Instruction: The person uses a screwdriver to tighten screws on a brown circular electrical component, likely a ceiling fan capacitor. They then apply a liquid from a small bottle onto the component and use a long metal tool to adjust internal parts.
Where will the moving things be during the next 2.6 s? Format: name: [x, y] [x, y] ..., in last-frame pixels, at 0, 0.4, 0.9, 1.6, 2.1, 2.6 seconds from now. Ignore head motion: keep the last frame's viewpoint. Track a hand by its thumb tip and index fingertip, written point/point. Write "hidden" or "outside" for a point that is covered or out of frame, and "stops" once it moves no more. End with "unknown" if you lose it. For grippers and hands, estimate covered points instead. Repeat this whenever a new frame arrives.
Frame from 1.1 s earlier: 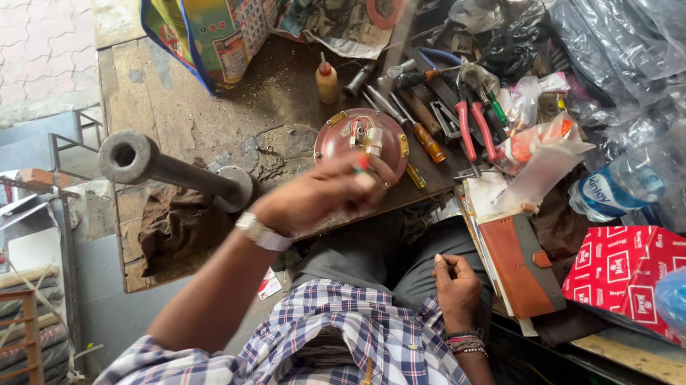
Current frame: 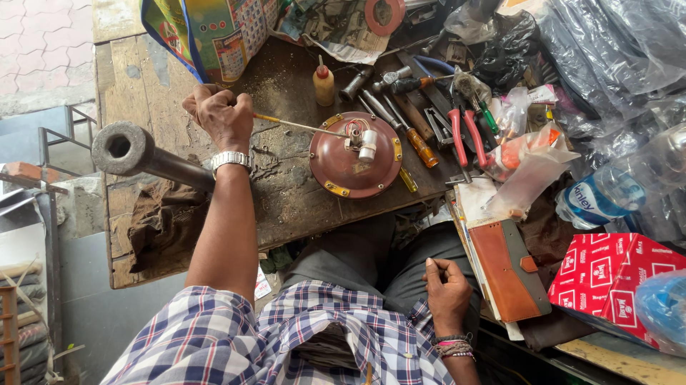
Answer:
long screwdriver with red and green handle: [281, 121] [283, 121] [331, 143] [358, 135] [375, 124] [361, 134]
small yellow-handled screwdriver: [407, 180] [407, 180] [407, 180] [407, 180] [407, 180] [417, 167]
left hand: [242, 95]/[239, 100] [245, 94]/[242, 98] [292, 132]/[281, 164] [338, 156]/[335, 158] [348, 164]/[337, 140] [358, 202]/[355, 186]
right hand: [429, 260]/[428, 265] [429, 260]/[429, 264] [428, 260]/[429, 265] [428, 261]/[430, 265] [414, 226]/[421, 220] [416, 180]/[430, 172]

